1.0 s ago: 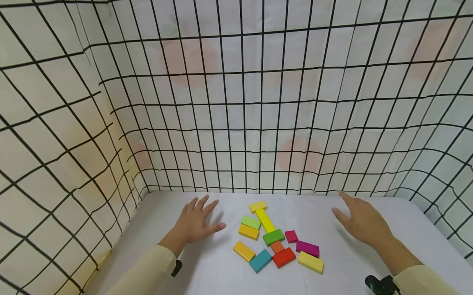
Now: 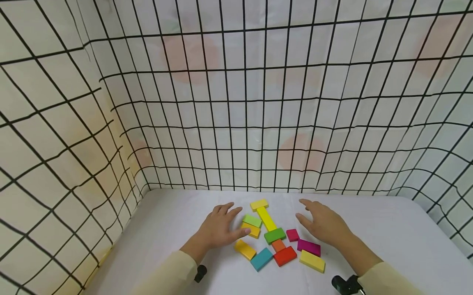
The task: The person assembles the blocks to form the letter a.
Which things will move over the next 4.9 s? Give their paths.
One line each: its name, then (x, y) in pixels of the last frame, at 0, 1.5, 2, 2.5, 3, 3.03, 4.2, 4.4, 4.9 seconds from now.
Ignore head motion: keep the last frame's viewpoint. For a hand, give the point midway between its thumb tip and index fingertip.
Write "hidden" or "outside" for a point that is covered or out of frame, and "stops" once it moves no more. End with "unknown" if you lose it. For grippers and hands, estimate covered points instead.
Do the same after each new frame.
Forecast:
long bright yellow block: (266, 219) (270, 217) (272, 220) (274, 219) (290, 215) (293, 215) (293, 232) (293, 234) (292, 240)
left hand: (249, 217) (262, 234) stops
right hand: (302, 210) (271, 217) (275, 220) (276, 220) (293, 217) (295, 217) (294, 233) (293, 235) (293, 241)

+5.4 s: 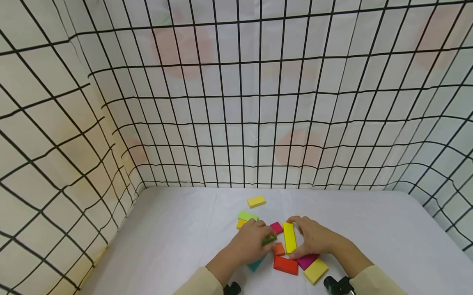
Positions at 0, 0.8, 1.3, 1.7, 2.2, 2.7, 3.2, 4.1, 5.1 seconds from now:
small orange cube: (279, 249) (282, 263) (290, 263) stops
dark green block: (270, 238) (266, 237) (266, 237) (266, 237) (266, 237) (266, 237) (266, 237) (275, 243) (275, 222)
small magenta cube: (276, 228) (276, 228) (276, 228) (276, 228) (276, 228) (276, 228) (276, 228) (276, 228) (276, 212)
left hand: (278, 241) (284, 261) (292, 265) (296, 265) (300, 266) (297, 269) (297, 269) (273, 245) (273, 222)

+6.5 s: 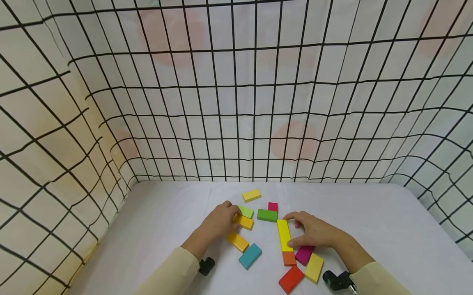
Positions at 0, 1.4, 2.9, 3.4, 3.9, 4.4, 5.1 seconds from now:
teal block: (250, 256) (250, 256) (253, 254) (262, 262) (270, 259) stops
left hand: (244, 221) (247, 218) (253, 261) (258, 265) (266, 260) stops

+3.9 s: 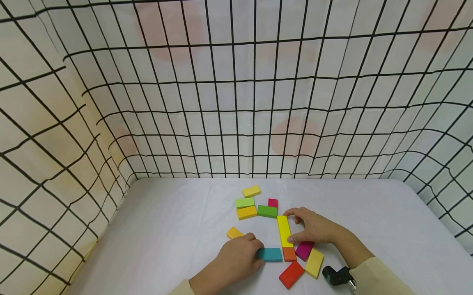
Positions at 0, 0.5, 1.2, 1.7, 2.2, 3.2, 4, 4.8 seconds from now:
left hand: (266, 256) (269, 255) (269, 255) (274, 258) (292, 286) outside outside (294, 268)

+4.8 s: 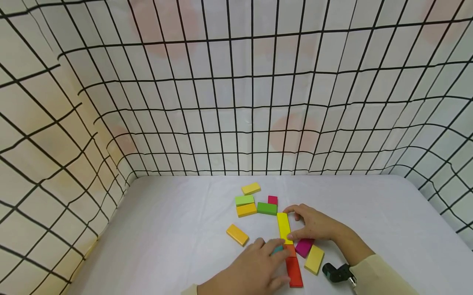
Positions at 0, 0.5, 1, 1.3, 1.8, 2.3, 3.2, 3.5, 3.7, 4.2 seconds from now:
light green block: (245, 199) (247, 200) (237, 198) (231, 202) (224, 212) (222, 215) (222, 215) (222, 215) (222, 216) (223, 220)
amber block: (237, 234) (237, 234) (237, 234) (237, 234) (237, 234) (244, 246) (250, 250) stops
left hand: (294, 265) (246, 205) (235, 210) (231, 211) (231, 219) (242, 246) (247, 252) (247, 243) (239, 227) (227, 217)

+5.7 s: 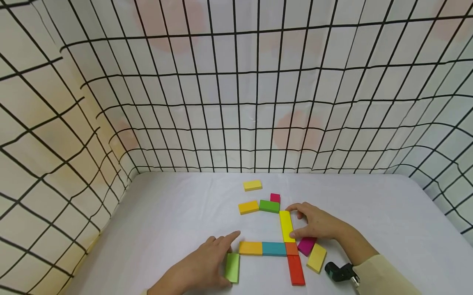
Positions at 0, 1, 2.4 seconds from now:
left hand: (240, 257) (242, 257) (253, 187)

